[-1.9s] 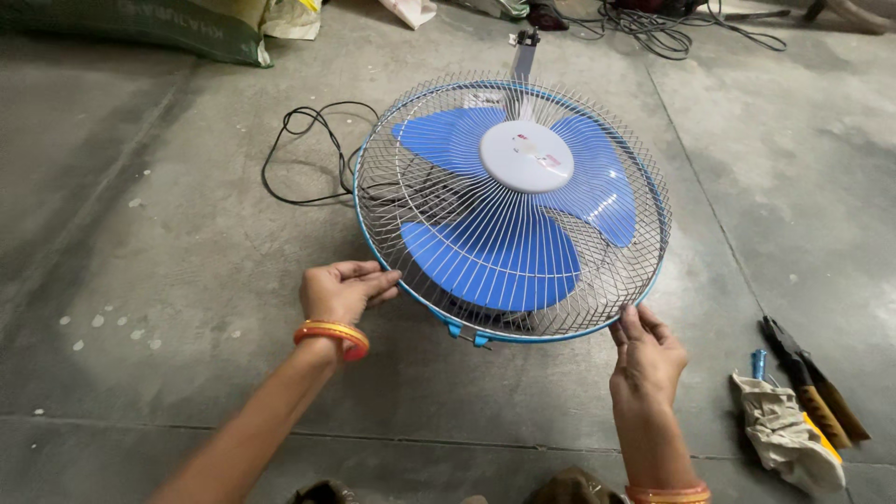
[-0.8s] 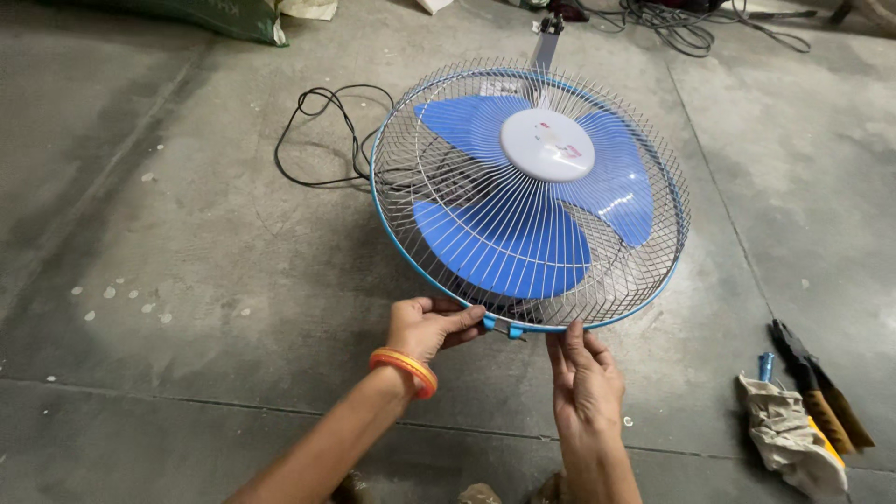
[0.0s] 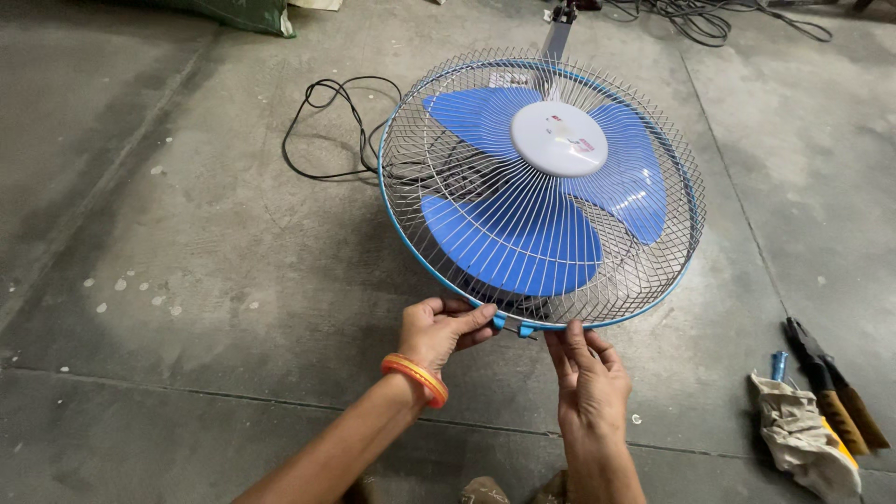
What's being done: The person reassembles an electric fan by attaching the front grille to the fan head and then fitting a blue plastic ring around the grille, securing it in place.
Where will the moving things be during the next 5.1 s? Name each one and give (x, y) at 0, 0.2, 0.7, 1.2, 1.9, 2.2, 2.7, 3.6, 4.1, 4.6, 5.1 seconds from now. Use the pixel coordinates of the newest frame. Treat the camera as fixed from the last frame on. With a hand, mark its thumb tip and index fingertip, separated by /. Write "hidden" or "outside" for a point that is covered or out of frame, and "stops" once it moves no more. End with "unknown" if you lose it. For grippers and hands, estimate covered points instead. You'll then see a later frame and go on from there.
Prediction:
electric fan with blue blades and wire grille: (543, 182) (541, 182) (540, 180) (542, 181) (541, 182) (540, 183) (543, 184) (553, 179) (571, 182) stops
blue plastic grille ring: (512, 322) (516, 323) (516, 324) (517, 325) (513, 325) (516, 324) (516, 322) (553, 304) (586, 309) stops
left hand: (488, 306)/(475, 307) (491, 308)/(477, 308) (501, 324)/(492, 311) (505, 325)/(499, 320) (503, 319)/(492, 326) (503, 318)/(492, 327) (508, 316)/(502, 330) (534, 304)/(544, 315) (569, 305)/(575, 313) stops
right hand: (575, 326)/(585, 329) (557, 332)/(579, 328) (546, 342)/(567, 330) (543, 335)/(541, 332) (537, 337)/(535, 332) (537, 335)/(534, 334) (534, 335)/(535, 333) (572, 316)/(587, 321) (600, 327)/(614, 331) (583, 333)/(613, 323) (580, 327)/(607, 328)

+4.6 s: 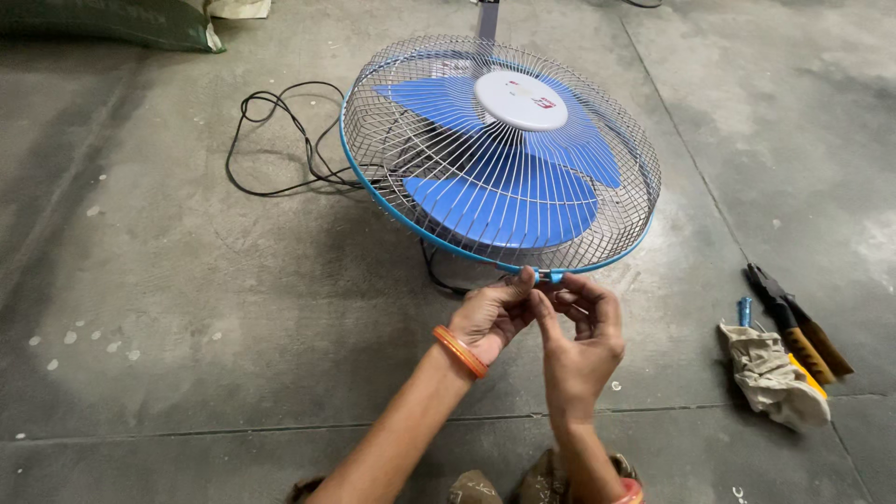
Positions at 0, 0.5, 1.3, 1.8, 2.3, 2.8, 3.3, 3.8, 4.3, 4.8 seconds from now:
electric fan with blue blades and wire grille: (504, 150) (502, 150) (505, 151) (507, 151) (513, 154) (522, 153) (521, 148) (520, 150) (521, 149) (534, 151)
blue plastic grille ring: (545, 274) (545, 275) (541, 275) (547, 277) (554, 280) (564, 277) (573, 271) (579, 270) (577, 269) (588, 268)
left hand: (525, 273)/(531, 282) (528, 270)/(534, 283) (525, 273)/(532, 281) (531, 272)/(537, 285) (533, 277)/(538, 292) (527, 281)/(546, 264) (550, 288)/(565, 276) (558, 281)/(570, 274) (552, 279)/(566, 270) (567, 277)/(577, 269)
right hand: (537, 296)/(564, 281) (534, 290)/(560, 287) (557, 295)/(566, 288) (540, 296)/(564, 289) (540, 290)/(569, 292) (541, 292)/(571, 290) (565, 300)/(580, 284) (562, 304)/(573, 284) (575, 304)/(579, 284) (662, 264)/(671, 247)

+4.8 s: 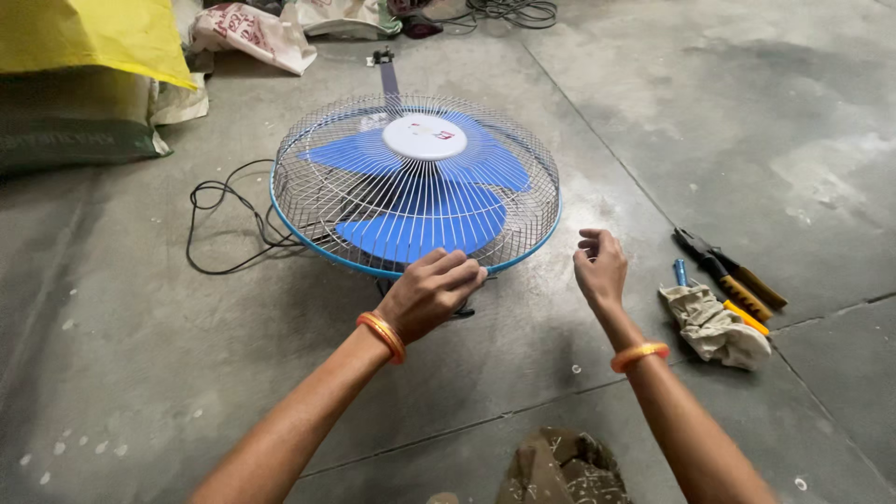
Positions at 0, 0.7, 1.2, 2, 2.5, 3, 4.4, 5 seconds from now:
electric fan with blue blades and wire grille: (417, 182) (435, 169) (434, 172) (436, 180) stops
blue plastic grille ring: (490, 270) (526, 254) (521, 256) (517, 264) stops
left hand: (475, 281)/(481, 273) (511, 267)/(516, 257) (511, 267)/(512, 259) (503, 275)/(509, 263) stops
right hand: (581, 251)/(585, 234) (530, 205)/(532, 202) (557, 275)/(554, 267) (523, 278)/(522, 270) (525, 273)/(522, 266) (525, 267)/(514, 275) (532, 269)/(519, 277) (538, 299)/(520, 280)

